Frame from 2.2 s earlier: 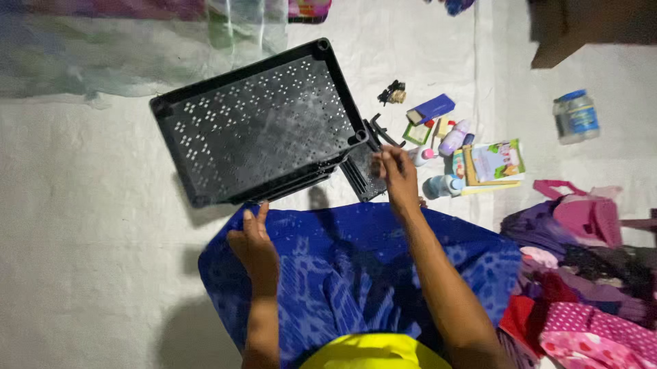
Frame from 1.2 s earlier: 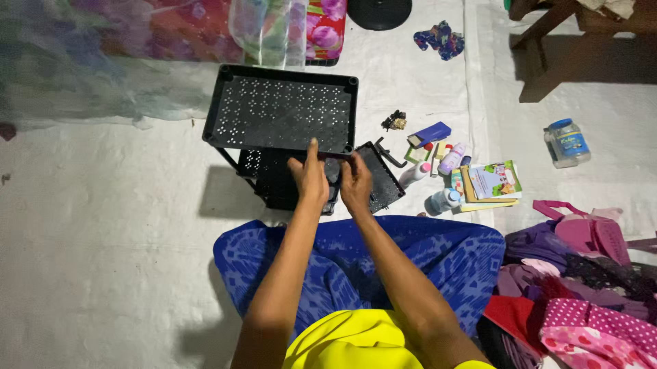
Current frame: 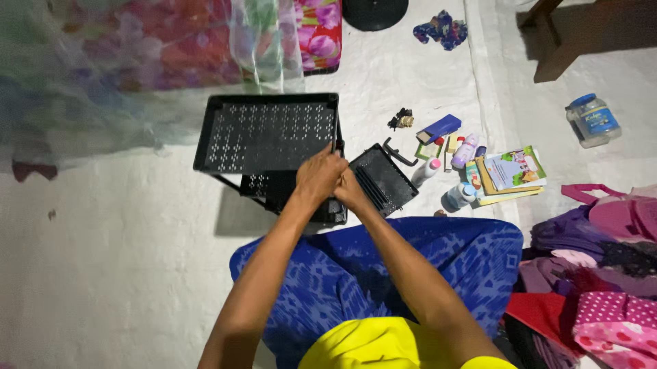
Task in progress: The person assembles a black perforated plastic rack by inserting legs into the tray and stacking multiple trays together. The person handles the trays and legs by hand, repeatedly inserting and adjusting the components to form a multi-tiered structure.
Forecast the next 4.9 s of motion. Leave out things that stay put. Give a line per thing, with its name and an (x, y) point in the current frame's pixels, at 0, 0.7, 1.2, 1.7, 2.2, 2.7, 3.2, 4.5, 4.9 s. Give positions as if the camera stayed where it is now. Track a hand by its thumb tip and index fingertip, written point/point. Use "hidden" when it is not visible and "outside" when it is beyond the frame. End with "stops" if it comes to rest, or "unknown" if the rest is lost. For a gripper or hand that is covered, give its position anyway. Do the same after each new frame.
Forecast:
black perforated plastic tray: (269, 133) (265, 158) (257, 171) (263, 146) (257, 103) (256, 88) (250, 112) (250, 136) (250, 146)
black multi-tier plastic rack: (282, 193) (294, 205) (308, 209) (309, 202) (323, 152) (303, 164) (297, 176) (283, 203) (288, 202)
left hand: (337, 171)/(338, 169) (345, 143)/(340, 142) (335, 161)/(337, 157) (324, 129)/(317, 141) (302, 96)/(296, 86) (263, 128)/(271, 126) (249, 156)/(255, 156) (305, 174)/(306, 171) (296, 195)/(297, 192)
right hand: (324, 183)/(324, 166) (328, 141)/(335, 136) (318, 149)/(321, 153) (328, 145)/(329, 150) (291, 170)/(298, 172) (328, 153)/(340, 132) (322, 146)/(329, 131) (308, 185)/(310, 184) (328, 135)/(338, 114)

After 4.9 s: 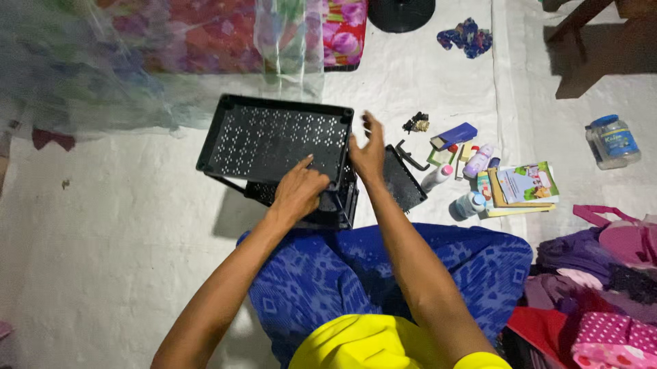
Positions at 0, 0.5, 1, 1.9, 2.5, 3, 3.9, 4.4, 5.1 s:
black perforated plastic tray: (275, 140) (271, 149) (265, 157) (268, 118) (294, 126) (363, 97) (389, 176) (390, 175) (379, 171)
black multi-tier plastic rack: (308, 200) (304, 200) (298, 204) (321, 194) (293, 163) stops
black plastic rack leg: hidden hidden hidden (350, 143) (346, 158) (342, 173) (254, 199) (287, 204) (321, 201)
left hand: (317, 194)/(318, 190) (351, 153)/(350, 145) (341, 164)/(350, 156) (333, 138)/(339, 133) (349, 179)/(344, 184) (346, 193)/(344, 201) (262, 195)/(264, 218) (291, 195)/(300, 199) (313, 196)/(313, 195)
right hand: (354, 136)/(366, 116) (332, 140)/(341, 133) (330, 133)/(333, 143) (335, 142)/(346, 148) (356, 130)/(349, 115) (419, 112)/(409, 109) (420, 190)/(419, 184) (419, 194)/(421, 194) (330, 209)/(334, 204)

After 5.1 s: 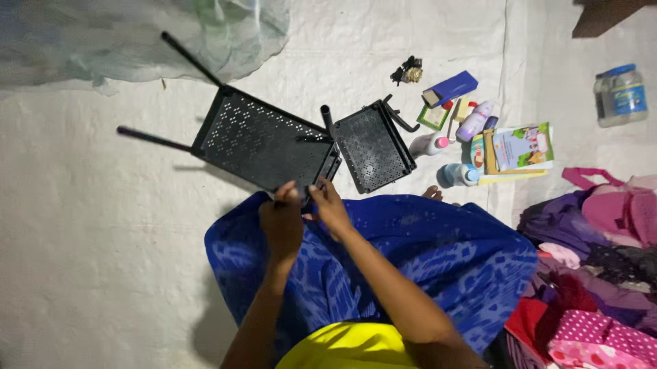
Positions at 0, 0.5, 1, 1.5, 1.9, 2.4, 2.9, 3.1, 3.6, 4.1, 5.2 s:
black multi-tier plastic rack: (265, 144) (260, 157) (262, 162) (267, 159) (267, 160) (264, 153) (229, 174) (182, 192) (128, 191) (172, 205) (151, 223)
black plastic rack leg: (304, 197) (358, 152) (360, 145) (365, 152) (378, 153) (371, 160) (386, 135) (386, 132) (348, 150) (361, 178) (401, 138)
left hand: (294, 193)/(294, 189) (355, 171)/(345, 155) (297, 182)/(294, 184) (305, 165)/(296, 167) (308, 168)/(301, 172) (303, 167)/(301, 168) (284, 157)/(289, 152) (291, 178)/(267, 162) (234, 156)/(240, 161) (244, 171)/(249, 172) (277, 184)/(249, 157)
right hand: (314, 192)/(318, 182) (344, 159)/(340, 163) (336, 173)/(339, 163) (333, 157)/(339, 169) (338, 166)/(342, 168) (331, 167)/(342, 173) (315, 178)/(321, 168) (303, 220)/(318, 207) (249, 339)/(232, 309) (294, 321)/(309, 299) (298, 303)/(299, 291)

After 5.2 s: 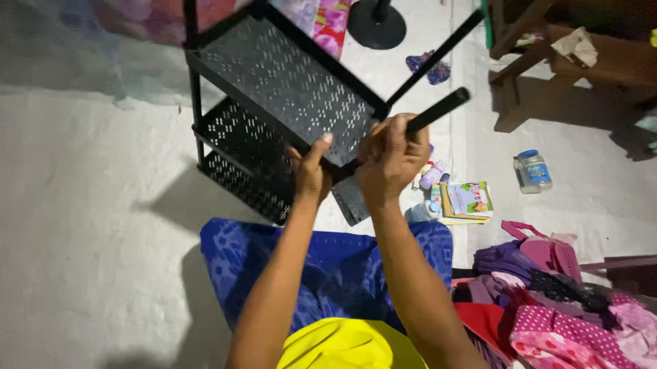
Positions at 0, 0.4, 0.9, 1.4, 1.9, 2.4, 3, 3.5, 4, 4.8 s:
black multi-tier plastic rack: (277, 108) (268, 112) (274, 110) (259, 101) (252, 112) (269, 123) (290, 132) (292, 143) (310, 166) (307, 165)
black plastic rack leg: (406, 129) (392, 108) (394, 136) (391, 145) (424, 90) (413, 101) (286, 98) (286, 136) stops
black plastic rack leg: (435, 58) (435, 58) (435, 58) (435, 58) (435, 58) (435, 58) (435, 58) (358, 122) (338, 173) (357, 179)
left hand: (323, 141)/(299, 127) (320, 142)/(299, 127) (316, 147)/(300, 137) (295, 150)/(268, 139) (269, 163)/(253, 141) (292, 183)/(269, 155) (322, 185)/(302, 166) (288, 185)/(281, 165) (291, 193)/(289, 190) (352, 214)/(342, 209)
right hand: (398, 116)/(392, 121) (393, 102)/(372, 115) (391, 108)/(388, 123) (380, 140)/(378, 156) (414, 103)/(416, 91) (380, 105)/(398, 98) (293, 128)/(299, 94) (366, 124)/(389, 105) (361, 169)/(375, 173) (382, 188)/(393, 188)

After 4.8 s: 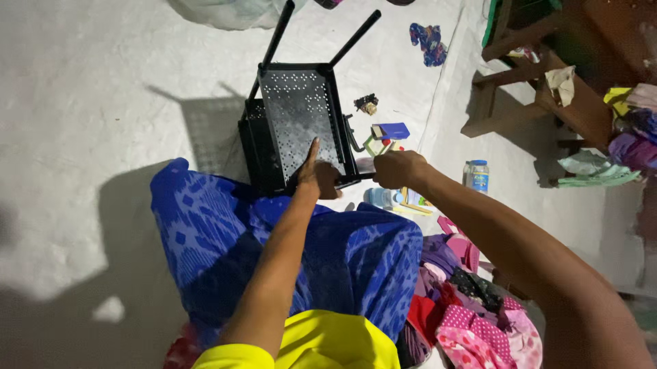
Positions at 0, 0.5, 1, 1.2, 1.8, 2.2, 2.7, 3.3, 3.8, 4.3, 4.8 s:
black multi-tier plastic rack: (300, 128) (297, 123) (294, 129) (291, 125) (290, 137) (297, 134) (291, 137) (293, 138) (292, 142) (289, 141) (293, 144)
black plastic rack leg: (372, 174) (386, 162) (321, 123) (301, 115) hidden hidden hidden hidden hidden hidden hidden
black plastic rack leg: (278, 33) (278, 33) (278, 33) (278, 33) (246, 43) (259, 46) (254, 48) (252, 47) (247, 48) stops
left hand: (336, 194)/(325, 184) (333, 187)/(327, 175) (326, 161)/(325, 154) (298, 137)/(301, 129) (286, 121)/(273, 127) (284, 125)/(280, 126) (288, 118)/(288, 119) (287, 124)/(285, 129) (297, 130)/(281, 132) (299, 123)/(293, 104) (298, 135)/(286, 136)
right hand: (376, 176)/(387, 178) (397, 170)/(404, 162) (333, 145)/(334, 137) (320, 143)/(323, 137) (247, 16)/(256, 24) (258, 44)/(266, 50) (263, 47)/(270, 56) (268, 54)/(277, 51) (266, 54)/(272, 51) (263, 57)/(278, 59) (275, 60)/(285, 64)

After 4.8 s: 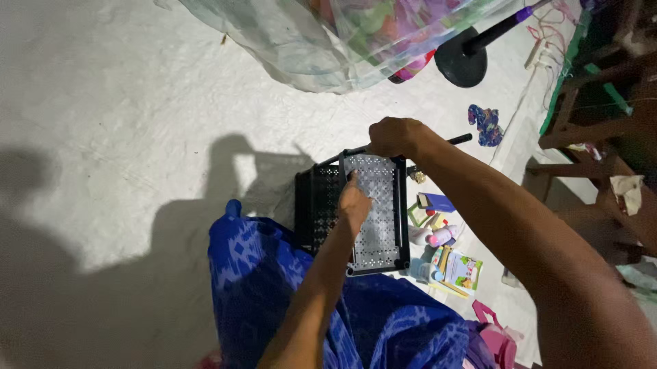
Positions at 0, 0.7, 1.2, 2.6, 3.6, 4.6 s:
black multi-tier plastic rack: (362, 213) (353, 199) (355, 205) (357, 244) (352, 250) (350, 245)
black plastic rack leg: (361, 150) (377, 187) (386, 223) stops
black plastic rack leg: (454, 141) (454, 141) (454, 141) (420, 185) (398, 200) (401, 197)
left hand: (370, 206)/(356, 204) (356, 181)/(353, 184) (349, 194)/(345, 196) (353, 190)/(346, 189) (360, 193)/(346, 191) (352, 185)/(342, 184)
right hand: (375, 150)/(383, 154) (380, 203)/(383, 189) (419, 127)/(437, 124) (424, 158)/(411, 183) (393, 185)/(391, 204) (391, 181)/(398, 192)

